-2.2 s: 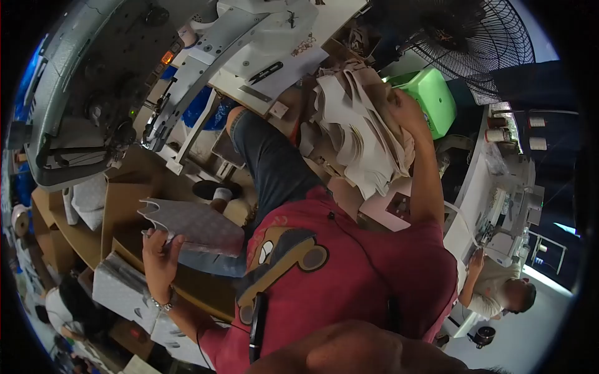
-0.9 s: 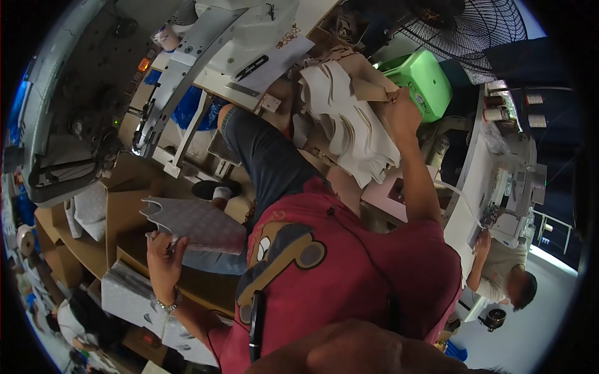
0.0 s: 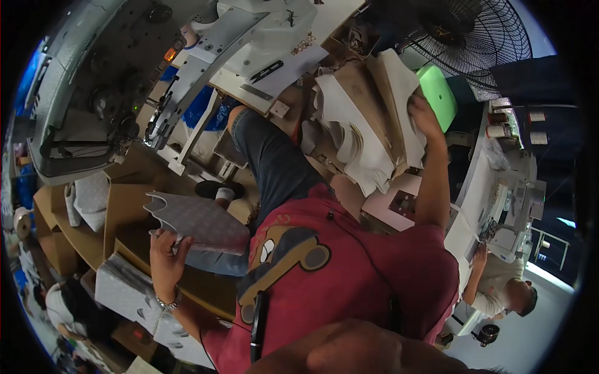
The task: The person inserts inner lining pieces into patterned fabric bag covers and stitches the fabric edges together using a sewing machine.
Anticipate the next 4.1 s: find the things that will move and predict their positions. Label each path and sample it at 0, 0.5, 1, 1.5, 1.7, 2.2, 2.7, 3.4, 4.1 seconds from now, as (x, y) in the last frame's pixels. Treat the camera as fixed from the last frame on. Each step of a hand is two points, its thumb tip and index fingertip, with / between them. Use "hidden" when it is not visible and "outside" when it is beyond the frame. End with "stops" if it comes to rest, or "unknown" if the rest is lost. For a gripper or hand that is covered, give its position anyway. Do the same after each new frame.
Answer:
grey patterned fabric bag cover: (198, 223) (198, 224) (197, 224) (198, 226) (203, 241) (180, 199) (172, 256) (176, 280) (193, 289)
tan lining with white top edge: (398, 105) (410, 81) (420, 48) (238, 135) (202, 207) (197, 229) (194, 183) (166, 200) (116, 259)
left hand: (189, 241)/(175, 246) (188, 241)/(174, 247) (188, 238)/(175, 245) (191, 243)/(180, 248) (194, 247)/(180, 236) (194, 254)/(185, 243) (169, 268)/(157, 275) (168, 289)/(164, 298) (201, 309)/(193, 318)
right hand: (408, 106)/(403, 96) (445, 77)/(437, 66) (459, 59)/(455, 46) (288, 126)/(272, 119) (216, 195)/(198, 192) (199, 228)/(186, 225) (205, 185)/(198, 177) (174, 200)/(172, 197) (111, 259)/(110, 246)

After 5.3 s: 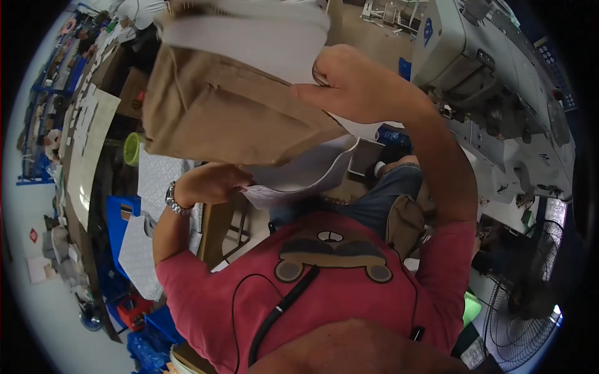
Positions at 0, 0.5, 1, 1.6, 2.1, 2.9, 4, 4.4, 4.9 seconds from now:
grey patterned fabric bag cover: (298, 178) (313, 192) (305, 184) (301, 180) (303, 179) (298, 177) (316, 171) (321, 169) (332, 168)
tan lining with white top edge: (239, 93) (266, 157) (291, 156) (295, 164) (295, 163) (295, 156) (337, 129) (342, 126) (357, 127)
left hand: (239, 191)/(249, 188) (229, 176)/(240, 163) (258, 181)/(263, 173) (271, 174)/(265, 167) (268, 172)/(268, 168) (263, 169)/(271, 153) (306, 166)/(301, 152) (315, 164)/(306, 148) (327, 157)/(321, 146)
right hand: (294, 89)/(319, 79) (281, 150)/(283, 138) (320, 164)/(323, 155) (334, 178)/(330, 176) (334, 175)/(330, 175) (334, 171)/(331, 170) (331, 172)/(337, 162) (340, 169)/(341, 164) (355, 166)/(357, 162)

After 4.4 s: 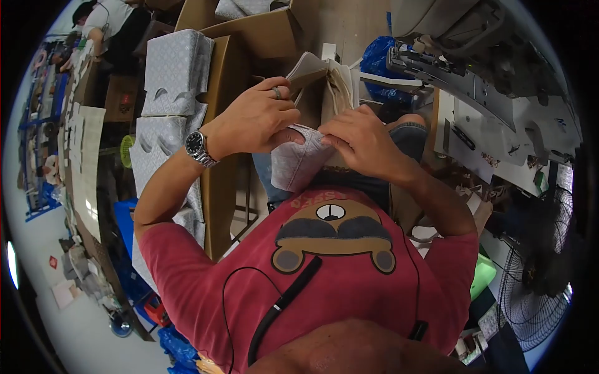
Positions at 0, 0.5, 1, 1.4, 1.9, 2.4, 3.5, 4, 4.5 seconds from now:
grey patterned fabric bag cover: (306, 145) (318, 142) (338, 98) (335, 70) (339, 71) (347, 86) (343, 83) (325, 93) (316, 71)
tan lining with white top edge: (323, 93) (339, 92) hidden hidden hidden hidden hidden hidden (353, 114)
left hand: (299, 140)/(286, 124) (310, 130)/(301, 120) (372, 56)/(372, 44) (356, 25)/(361, 23) (375, 23)/(376, 20) (288, 71)/(287, 43) (290, 57)/(274, 30) (285, 27)/(292, 28) outside/(315, 15)
right hand: (327, 142)/(328, 136) (344, 137)/(346, 132) (387, 76)/(384, 75) (392, 65)/(383, 66) (395, 65)/(389, 64) (398, 70)/(389, 69) (395, 99)/(398, 95) (394, 81)/(396, 80) (390, 72)/(375, 86)

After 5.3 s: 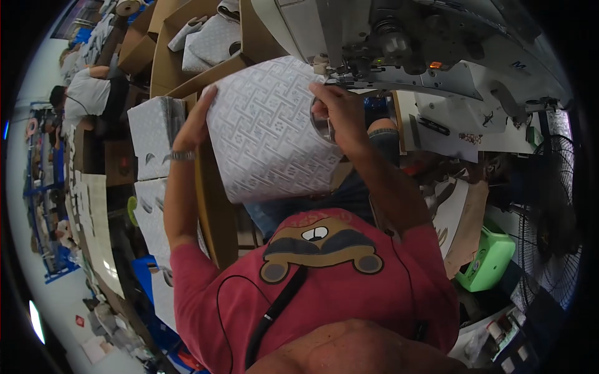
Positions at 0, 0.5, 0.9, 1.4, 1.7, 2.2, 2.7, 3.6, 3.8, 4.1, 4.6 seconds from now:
grey patterned fabric bag cover: (270, 131) (299, 138) (313, 148) (307, 139) (294, 128) (294, 118) (296, 119) (301, 118) (302, 118) (303, 118) (296, 145)
left hand: (215, 87)/(232, 89) (234, 145)/(238, 134) (244, 156)/(250, 143) (236, 140)/(240, 129) (221, 108)/(248, 96) (260, 237)/(260, 235) (271, 254)/(269, 254) (286, 260)/(281, 264) (284, 266)/(281, 266) (280, 229)/(281, 226) (293, 237)/(296, 228)
right hand: (314, 84)/(311, 95) (315, 101)/(323, 98) (336, 114)/(341, 113) (334, 101)/(343, 104) (344, 109)/(349, 108) (337, 103)/(345, 100) (339, 101)/(343, 103) (342, 103)/(346, 98) (342, 106)/(346, 99) (344, 106)/(350, 99) (317, 217)/(317, 213)

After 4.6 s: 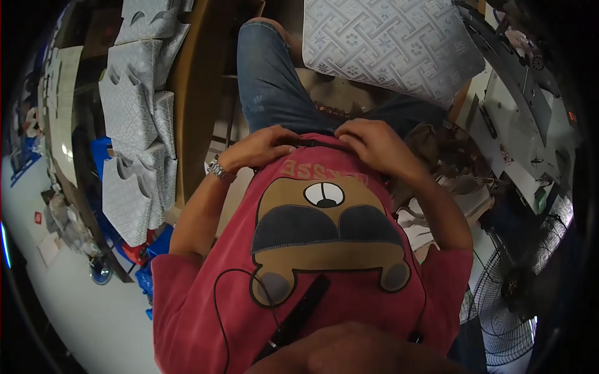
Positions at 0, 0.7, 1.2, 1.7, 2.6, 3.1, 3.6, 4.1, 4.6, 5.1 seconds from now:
left hand: (292, 148)/(299, 138) (263, 159)/(265, 152) (254, 166)/(258, 161) (255, 174)/(257, 178) (256, 173)/(258, 180) (255, 170)/(253, 182) (254, 172)/(260, 176) (252, 171)/(257, 178) (256, 170)/(255, 159) (261, 169)/(260, 157)
right hand: (346, 134)/(345, 129) (332, 146)/(327, 143) (337, 149)/(328, 144) (266, 157)/(265, 153) (269, 153)/(269, 153) (271, 156)/(269, 156) (260, 160)/(261, 158) (267, 152)/(266, 148) (263, 158)/(261, 156) (264, 154)/(264, 151)

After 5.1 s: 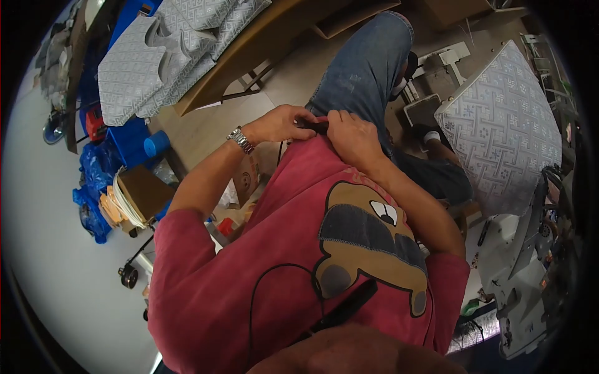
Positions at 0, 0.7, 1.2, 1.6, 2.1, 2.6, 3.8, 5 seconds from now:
left hand: (312, 135)/(315, 123) (344, 136)/(354, 128) (348, 137)/(356, 134) (352, 136)/(352, 132) (351, 135)/(357, 128) (308, 136)/(308, 131) (295, 134)/(296, 138) (296, 130)/(291, 136)
right hand: (332, 127)/(334, 125) (369, 152)/(368, 141) (364, 145)/(364, 135) (365, 140)/(364, 132) (374, 139)/(371, 132) (372, 153)/(372, 143) (324, 129)/(326, 127) (327, 129)/(327, 126)

